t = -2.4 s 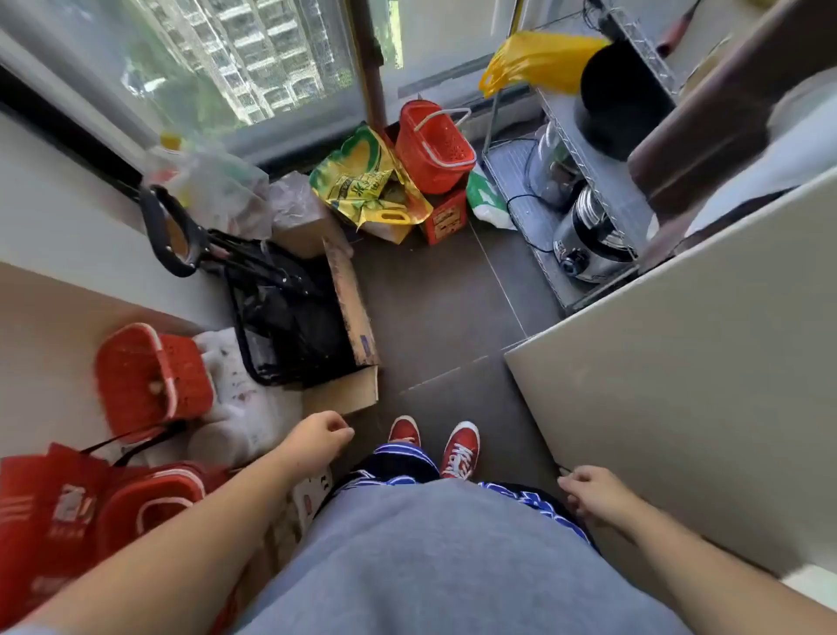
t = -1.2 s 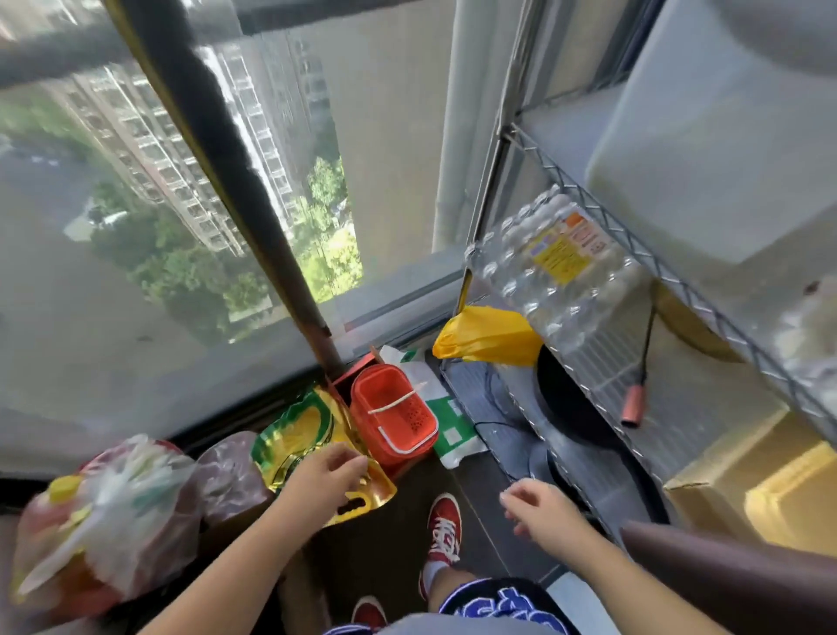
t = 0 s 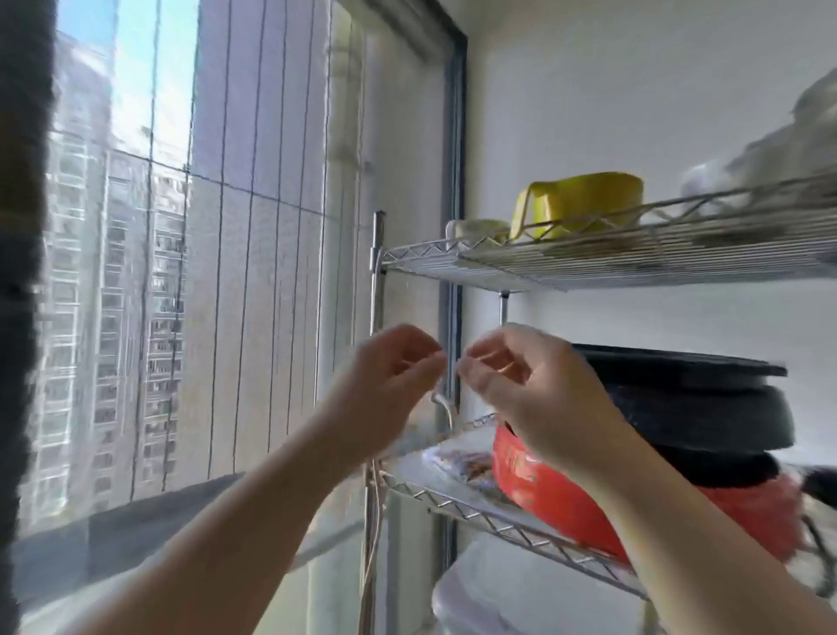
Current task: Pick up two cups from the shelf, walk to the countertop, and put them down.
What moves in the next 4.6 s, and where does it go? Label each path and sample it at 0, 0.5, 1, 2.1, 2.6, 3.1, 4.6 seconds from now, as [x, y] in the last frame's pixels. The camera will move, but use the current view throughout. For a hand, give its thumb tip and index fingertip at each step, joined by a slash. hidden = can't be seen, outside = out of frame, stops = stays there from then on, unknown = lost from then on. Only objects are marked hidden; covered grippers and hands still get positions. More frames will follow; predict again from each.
white mug with round cartoon emblem: [476, 234] [476, 234] [479, 232] [468, 144] [426, 374] outside hidden
wide yellow mug with cartoon inside: [582, 207] [582, 207] [545, 220] [551, 137] [570, 382] outside hidden
left hand: [444, 364]/[447, 367] [450, 220]/[439, 234] [457, 241]/[455, 248] [433, 145]/[445, 152] [382, 368]/[381, 392] outside unknown
right hand: [458, 364]/[463, 367] [495, 185]/[543, 187] [557, 197]/[564, 186] [602, 109]/[603, 143] [679, 366]/[673, 449] outside unknown

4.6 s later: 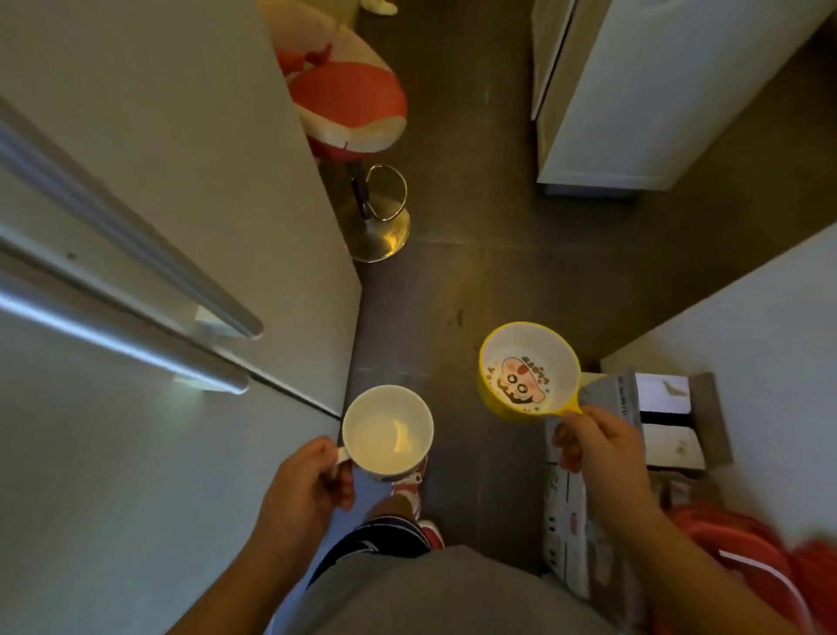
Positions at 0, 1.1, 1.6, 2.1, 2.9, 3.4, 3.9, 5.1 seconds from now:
white mug with round cartoon emblem: [387, 431] [631, 81] [649, 22] [826, 1] outside outside outside outside
wide yellow mug with cartoon inside: [528, 372] [720, 161] [748, 58] outside outside outside outside outside
left hand: [332, 446]/[335, 481] [591, 83]/[606, 76] [614, 23]/[631, 13] outside outside outside outside outside
right hand: [565, 411]/[556, 435] [737, 187]/[724, 192] [759, 79]/[748, 84] outside outside outside outside outside

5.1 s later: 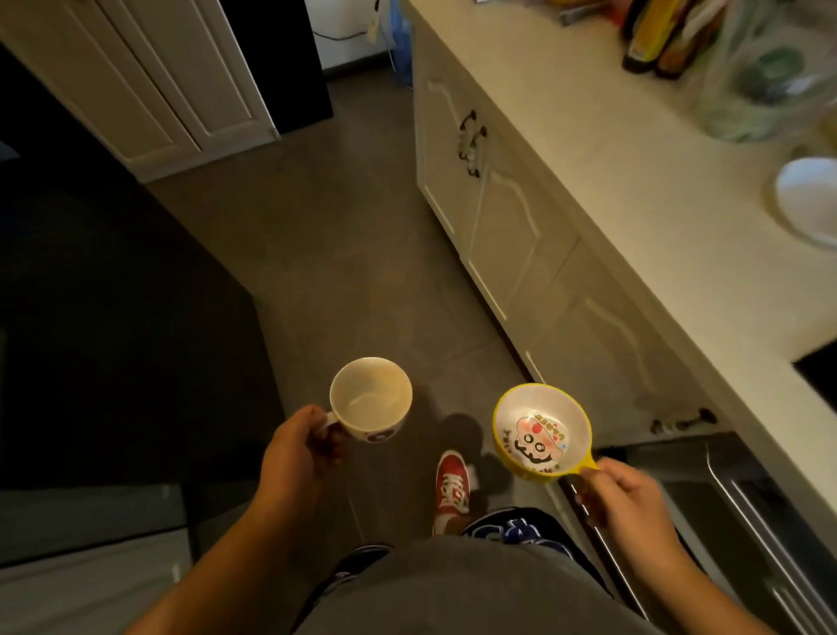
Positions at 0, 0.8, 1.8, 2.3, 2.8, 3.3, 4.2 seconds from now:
white mug with round cartoon emblem: [370, 398] [300, 194] [451, 14] outside [512, 10] [532, 14] [531, 18]
wide yellow mug with cartoon inside: [541, 432] [436, 220] [517, 84] [533, 51] [541, 51] [553, 54] [559, 65]
left hand: [323, 415]/[335, 428] [263, 201]/[269, 201] [422, 4]/[425, 3] outside outside outside/[507, 5] [478, 28]/[492, 17]
right hand: [581, 470]/[579, 497] [450, 208]/[449, 223] [524, 65]/[513, 67] [525, 28]/[509, 31] [532, 28]/[513, 29] [544, 31]/[526, 29] [549, 42]/[532, 49]

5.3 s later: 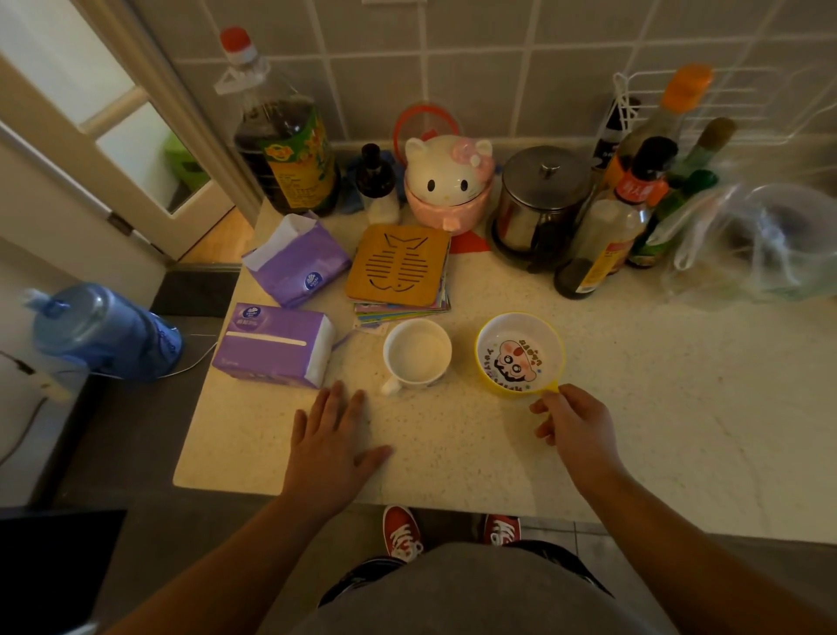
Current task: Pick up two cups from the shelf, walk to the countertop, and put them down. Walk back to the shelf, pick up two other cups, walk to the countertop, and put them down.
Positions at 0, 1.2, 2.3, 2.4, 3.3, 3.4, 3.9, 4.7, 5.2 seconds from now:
left hand: [388, 442]/[357, 389] [433, 596]/[420, 598] outside outside outside outside outside unknown
right hand: [548, 394]/[535, 407] outside outside outside outside outside unknown

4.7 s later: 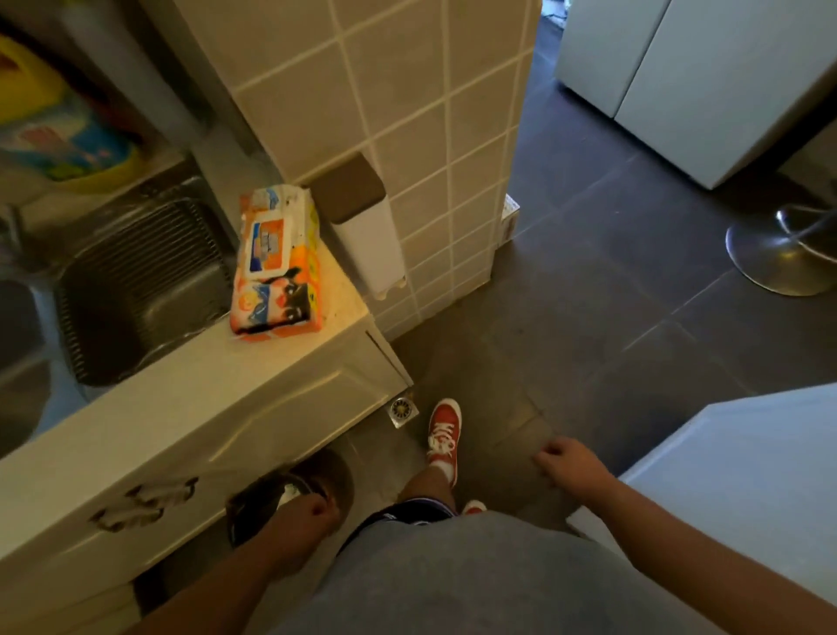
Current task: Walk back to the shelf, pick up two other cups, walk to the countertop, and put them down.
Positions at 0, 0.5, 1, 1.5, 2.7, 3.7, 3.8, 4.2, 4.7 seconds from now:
left hand: [333, 515]/[324, 531] [491, 311]/[478, 321] [624, 191]/[616, 198] [586, 146]/[580, 153] [587, 13]/[585, 24] outside outside outside outside
right hand: [533, 455]/[537, 466] [668, 393]/[673, 409] [781, 294]/[795, 302] [766, 124]/[776, 133] outside outside outside outside outside

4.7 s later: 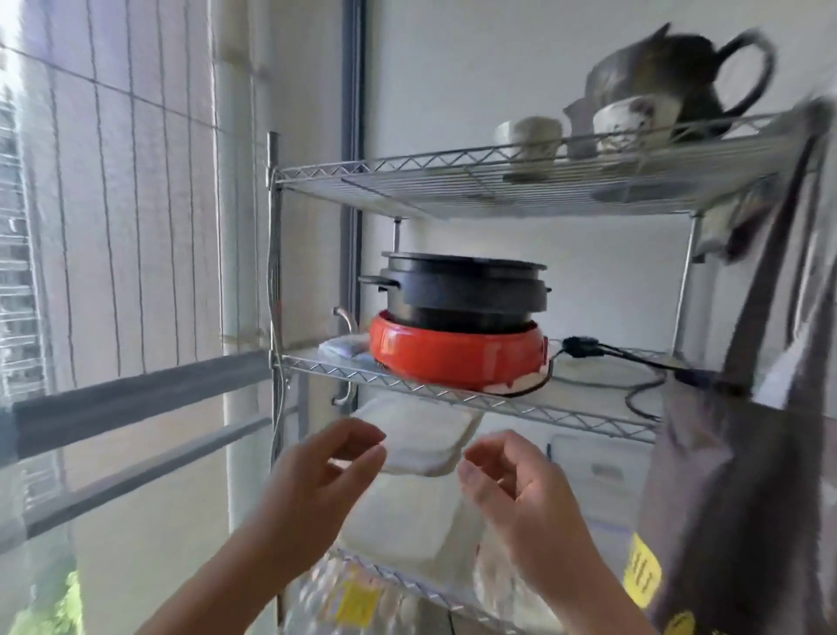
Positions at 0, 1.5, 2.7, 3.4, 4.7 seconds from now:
small white patterned cup: [528, 144] [540, 150] [484, 374] outside hidden
white Hello Kitty cup: [636, 127] [625, 122] [677, 394] hidden hidden
left hand: [383, 456]/[386, 451] [555, 136]/[520, 150] [505, 399]/[516, 341] outside unknown
right hand: [462, 470]/[461, 462] [595, 135]/[626, 131] [621, 418]/[664, 352] unknown

